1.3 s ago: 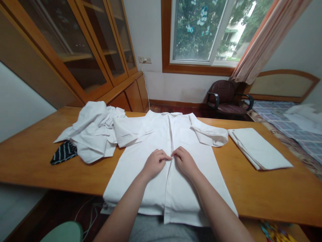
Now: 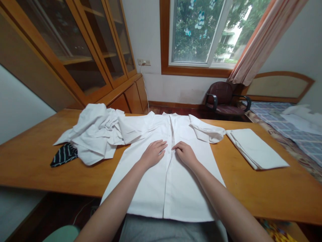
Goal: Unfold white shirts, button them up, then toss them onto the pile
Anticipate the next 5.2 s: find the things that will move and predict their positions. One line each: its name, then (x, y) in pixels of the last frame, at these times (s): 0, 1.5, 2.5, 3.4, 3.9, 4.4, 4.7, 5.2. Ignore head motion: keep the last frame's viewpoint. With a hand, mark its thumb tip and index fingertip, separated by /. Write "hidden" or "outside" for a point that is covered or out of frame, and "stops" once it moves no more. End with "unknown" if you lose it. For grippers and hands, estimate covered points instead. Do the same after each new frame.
left hand: (164, 151)/(169, 145) (168, 164)/(167, 166) stops
right hand: (179, 150)/(172, 150) (174, 163)/(173, 163) (172, 166)/(172, 165) stops

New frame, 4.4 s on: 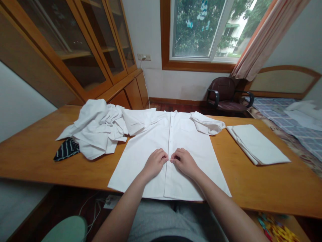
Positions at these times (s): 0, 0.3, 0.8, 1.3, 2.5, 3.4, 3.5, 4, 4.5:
white short-sleeved shirt: (169, 147) (169, 147) (169, 148) (169, 147) (171, 147) (168, 147) (168, 147) (168, 156) (169, 156)
left hand: (167, 158)/(167, 161) (167, 158)/(167, 161) (169, 158)/(169, 162) (168, 159)/(168, 161) (169, 161)/(169, 160) (166, 159)/(164, 162) (166, 160)/(164, 163) (171, 171)/(169, 173) (171, 185)/(171, 184)
right hand: (171, 160)/(172, 161) (171, 160)/(172, 161) (172, 160)/(172, 161) (172, 161)/(172, 162) (186, 152)/(186, 150) (176, 152)/(174, 145) (174, 149)/(174, 141) (166, 134)/(173, 125) (171, 131)/(175, 127)

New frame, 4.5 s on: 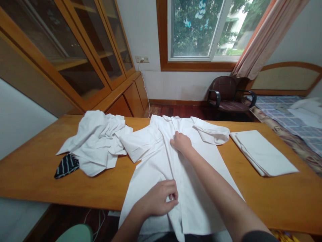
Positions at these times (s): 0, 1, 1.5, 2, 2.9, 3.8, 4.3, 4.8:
white short-sleeved shirt: (172, 169) (168, 169) (159, 153) (163, 157) (163, 162) (121, 147) (95, 138) (97, 139)
left hand: (175, 203)/(175, 203) (170, 159)/(154, 141) (144, 142)/(143, 139) (157, 139)/(159, 138) (164, 161)/(159, 145) unknown
right hand: (173, 140)/(176, 136) (163, 130)/(170, 138) (171, 150)/(174, 143) (168, 161)/(175, 138) unknown

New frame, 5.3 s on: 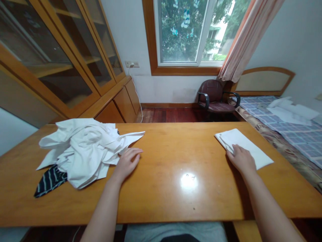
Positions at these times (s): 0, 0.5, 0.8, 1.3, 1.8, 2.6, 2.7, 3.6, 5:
white sleeveless shirt: (243, 148) (189, 156) (179, 159) (173, 157) (169, 158) (184, 155) (186, 155) (176, 155) (177, 156)
left hand: (138, 155)/(142, 153) (162, 160)/(166, 157) (156, 159)/(159, 154) (157, 161)/(157, 152) (155, 163)/(154, 151) (172, 178)/(173, 165) (172, 176)/(174, 165) (127, 171)/(124, 172) (146, 139)/(147, 139)
right hand: (228, 151)/(233, 146) (182, 164)/(179, 154) (180, 167)/(174, 160) (169, 182)/(168, 163) (180, 164)/(173, 159) (218, 160)/(216, 154) (203, 157)/(198, 152) (188, 154)/(188, 147) (199, 135)/(200, 135)

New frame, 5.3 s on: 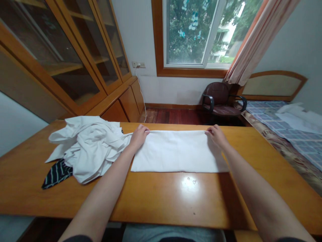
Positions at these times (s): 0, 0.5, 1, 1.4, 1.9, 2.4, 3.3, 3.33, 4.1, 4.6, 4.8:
white sleeveless shirt: (179, 151) (180, 151) (180, 178) (180, 177) (184, 173) (194, 173) (190, 175) (190, 175) (186, 176) (191, 172) (191, 171)
left hand: (148, 132)/(149, 132) (131, 162)/(131, 163) (152, 169)/(155, 162) (159, 167)/(162, 157) (166, 164)/(165, 154) (184, 182)/(182, 167) (160, 181)/(161, 183) (160, 184)/(161, 187) (165, 163)/(169, 158) (170, 172)/(170, 160) (175, 180)/(173, 166)
right hand: (205, 131)/(207, 132) (247, 158)/(245, 156) (209, 167)/(204, 162) (190, 168)/(189, 157) (195, 153)/(194, 144) (203, 149)/(204, 145) (213, 159)/(215, 161) (212, 158)/(214, 160) (191, 163)/(195, 153) (195, 157)/(194, 149) (198, 152)/(197, 147)

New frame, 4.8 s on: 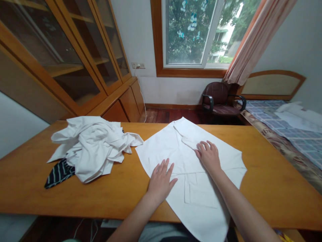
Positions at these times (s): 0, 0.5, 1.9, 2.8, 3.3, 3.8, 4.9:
white sleeveless shirt: (191, 169) (185, 178) (181, 192) (182, 190) (180, 182) (181, 183) (178, 185)
left hand: (176, 178)/(174, 165) (182, 195)/(175, 192) (162, 205)/(165, 188) (165, 176)/(167, 178) (165, 169)/(167, 159) (163, 174)/(166, 162) (173, 145)/(174, 143)
right hand: (198, 150)/(197, 145) (195, 157)/(190, 151) (190, 176)/(183, 168) (197, 137)/(195, 136) (189, 142)/(185, 137) (188, 167)/(184, 160) (178, 142)/(178, 141)

